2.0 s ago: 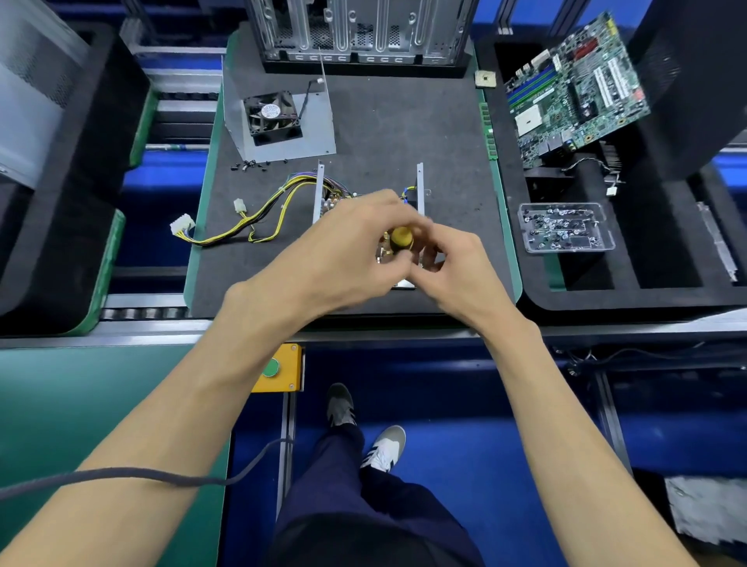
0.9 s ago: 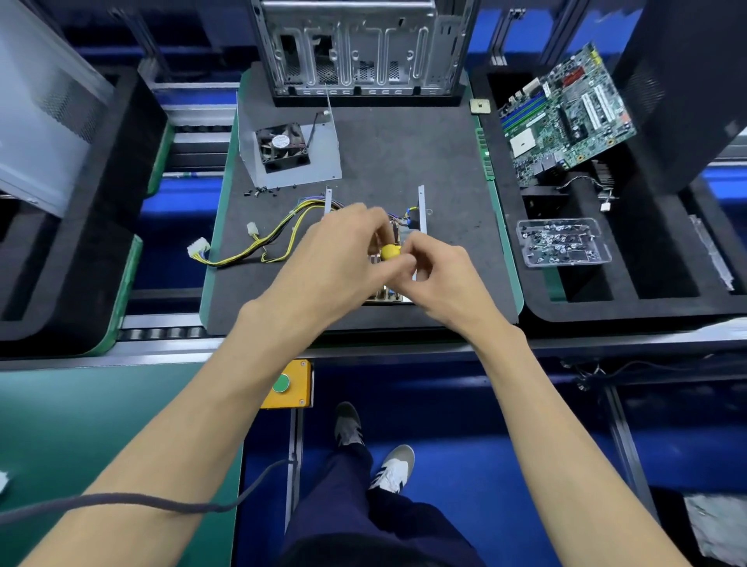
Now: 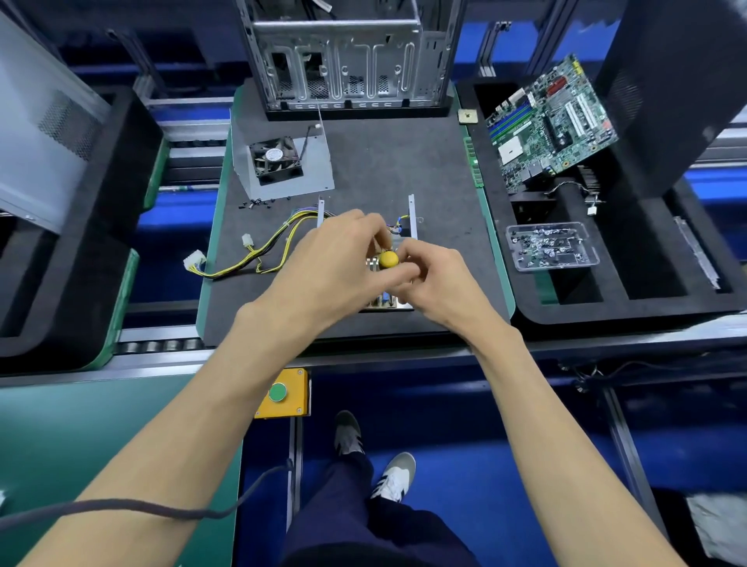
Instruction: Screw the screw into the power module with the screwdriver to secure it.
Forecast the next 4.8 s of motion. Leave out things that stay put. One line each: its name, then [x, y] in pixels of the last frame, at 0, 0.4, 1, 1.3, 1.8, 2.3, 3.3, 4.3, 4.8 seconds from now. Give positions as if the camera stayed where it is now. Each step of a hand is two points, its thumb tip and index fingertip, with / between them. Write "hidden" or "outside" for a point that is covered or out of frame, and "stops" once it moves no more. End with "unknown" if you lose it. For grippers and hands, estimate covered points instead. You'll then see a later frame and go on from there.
yellow and black screwdriver: [389, 261] [392, 261] [423, 203] [391, 180] [372, 149] [369, 146] [360, 121] [368, 93] [371, 90]
open power module with cables: [366, 262] [366, 262] [366, 262] [368, 262] [370, 261] [367, 256] [365, 243] stops
small black screw: hidden hidden hidden hidden hidden hidden [321, 173] [320, 131] [319, 130]
left hand: [408, 263]/[391, 247] [402, 266]/[391, 259] [294, 217]/[304, 199] [312, 208]/[314, 201] [300, 210]/[313, 213] [314, 212]/[314, 221] [313, 178]/[319, 173] [315, 134]/[321, 132] [315, 122]/[326, 132]
right hand: [386, 283]/[392, 275] [393, 280]/[390, 282] [425, 174]/[414, 193] [401, 159]/[394, 169] [380, 132]/[375, 138] [375, 132]/[370, 141] [369, 104]/[360, 112] [380, 75]/[370, 84] [384, 74]/[372, 80]

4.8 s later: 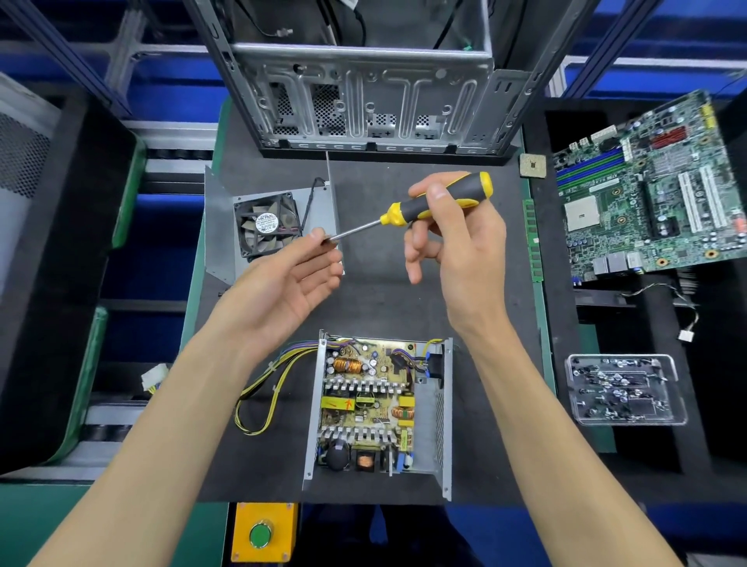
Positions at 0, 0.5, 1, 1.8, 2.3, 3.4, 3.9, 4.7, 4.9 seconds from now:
yellow and black screwdriver: [409, 210] [377, 273] [350, 289] [406, 255] [445, 270] [432, 287] [405, 289] [409, 270] [413, 271]
open power module with cables: [379, 409] [379, 409] [379, 405] [371, 389] [386, 394] [388, 395] [377, 401] stops
small black screw: [326, 241] [345, 321] [329, 329] [373, 290] [409, 295] [402, 305] hidden hidden hidden
left hand: [321, 230]/[336, 243] [343, 380]/[337, 340] [338, 377]/[323, 349] [339, 343]/[343, 314] [364, 340]/[384, 306] [370, 333]/[385, 310] [404, 289]/[402, 251] [447, 265]/[409, 262] [460, 260]/[393, 257]
right hand: [433, 185]/[412, 195] [372, 246]/[373, 261] [337, 273]/[345, 286] [403, 234]/[403, 249] [443, 250]/[443, 263] [429, 276]/[429, 288] [386, 289]/[395, 295] [401, 296]/[401, 289] [408, 298]/[413, 293]

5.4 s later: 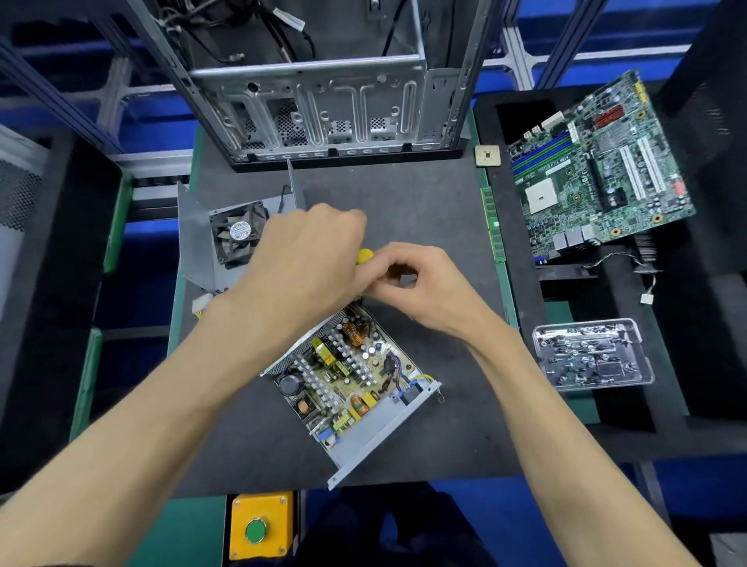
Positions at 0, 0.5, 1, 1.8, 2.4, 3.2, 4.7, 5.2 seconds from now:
yellow and black screwdriver: [364, 258] [368, 266] [370, 275] [368, 262] [369, 265] hidden [434, 261] [432, 294]
open power module with cables: [350, 383] [350, 383] [350, 383] [350, 383] [350, 383] [350, 383] [347, 362] [348, 364]
left hand: [396, 248]/[340, 256] [393, 268]/[363, 256] [385, 283]/[389, 269] [390, 259]/[373, 246] [376, 265]/[379, 254] [370, 274]/[391, 264] [300, 310]/[266, 301] [386, 286]/[398, 278]
right hand: [361, 283]/[359, 280] [357, 291]/[374, 285] [351, 283]/[356, 282] [355, 282]/[356, 290] [356, 283]/[363, 292] [364, 287]/[357, 298] [410, 249]/[421, 277] [395, 294]/[410, 292]

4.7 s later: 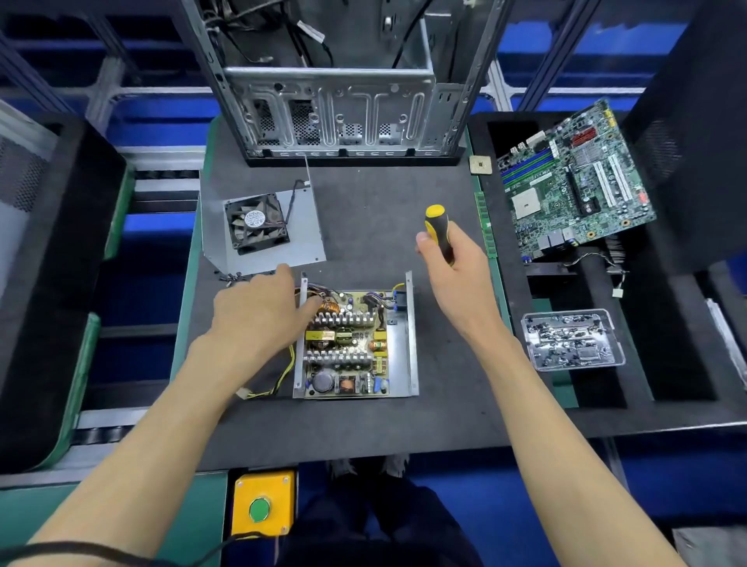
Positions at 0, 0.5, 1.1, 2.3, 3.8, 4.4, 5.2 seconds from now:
yellow and black screwdriver: [442, 246] [438, 278] [435, 279] [438, 280] [441, 315] [449, 317] [447, 320]
left hand: [316, 290]/[281, 282] [395, 271]/[405, 266] [401, 276]/[408, 275] [402, 306]/[383, 305] [400, 301]/[401, 286] [400, 308]/[406, 298] [406, 310]/[406, 298]
right hand: [422, 234]/[430, 260] [404, 277]/[417, 276] [406, 276]/[419, 278] [408, 277]/[415, 277] [420, 293]/[411, 303] [424, 292]/[417, 294] [426, 297]/[413, 295]

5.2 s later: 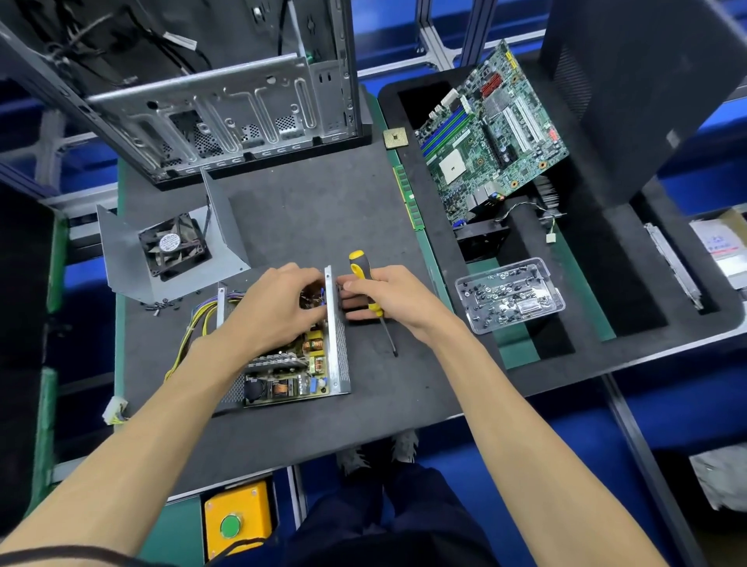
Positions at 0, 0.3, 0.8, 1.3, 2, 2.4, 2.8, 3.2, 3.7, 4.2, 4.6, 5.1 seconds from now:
yellow and black screwdriver: [375, 303] [375, 303] [375, 295] [372, 259] [206, 248] [207, 252] [213, 245] [239, 214] [271, 222] [274, 226] [265, 229] [278, 227]
small black screw: hidden hidden hidden hidden hidden hidden hidden [176, 258] [198, 266] [199, 271] [196, 274] [213, 269]
left hand: [329, 302]/[327, 290] [326, 304]/[332, 286] [312, 285]/[331, 287] [274, 276]/[307, 268] [152, 328]/[157, 323] [163, 307]/[167, 305] [168, 305]/[167, 306] [170, 269]/[176, 259] [193, 273]/[198, 267] [188, 279]/[197, 271] [190, 282]/[196, 273] [204, 275]/[215, 263]
right hand: [346, 285]/[338, 285] [345, 282]/[337, 285] [344, 271]/[336, 277] [337, 236]/[338, 255] [208, 214]/[199, 246] [212, 226]/[206, 248] [222, 216]/[211, 239] [257, 191]/[236, 209] [290, 199]/[269, 216] [294, 202]/[275, 221] [285, 203]/[266, 222] [296, 203]/[280, 222]

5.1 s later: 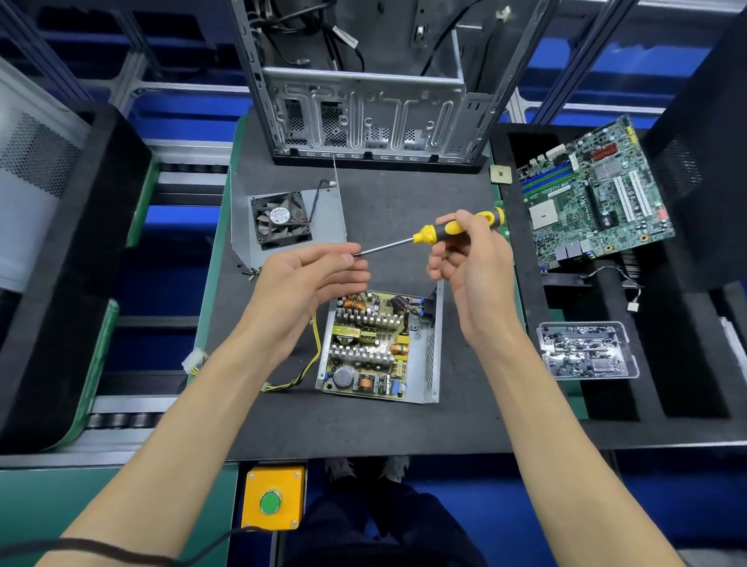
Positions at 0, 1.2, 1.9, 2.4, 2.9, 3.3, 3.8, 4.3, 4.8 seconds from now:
yellow and black screwdriver: [430, 234] [452, 270] [436, 294] [432, 295] [421, 297] [420, 299] stops
small black screw: [355, 255] [396, 310] hidden hidden hidden hidden hidden hidden hidden
left hand: [348, 259]/[357, 250] [346, 326]/[312, 308] [346, 329]/[332, 320] [347, 329]/[331, 319] [347, 329]/[331, 319] [347, 329]/[331, 320] [346, 303]/[347, 290] [391, 245]/[391, 290] [389, 256]/[386, 298]
right hand: [454, 217]/[435, 230] [467, 243]/[458, 260] [425, 289]/[436, 307] [419, 291]/[431, 308] [411, 295]/[420, 309] [409, 296]/[418, 310] [406, 299]/[416, 311] [407, 301]/[415, 311] [409, 304]/[413, 313]

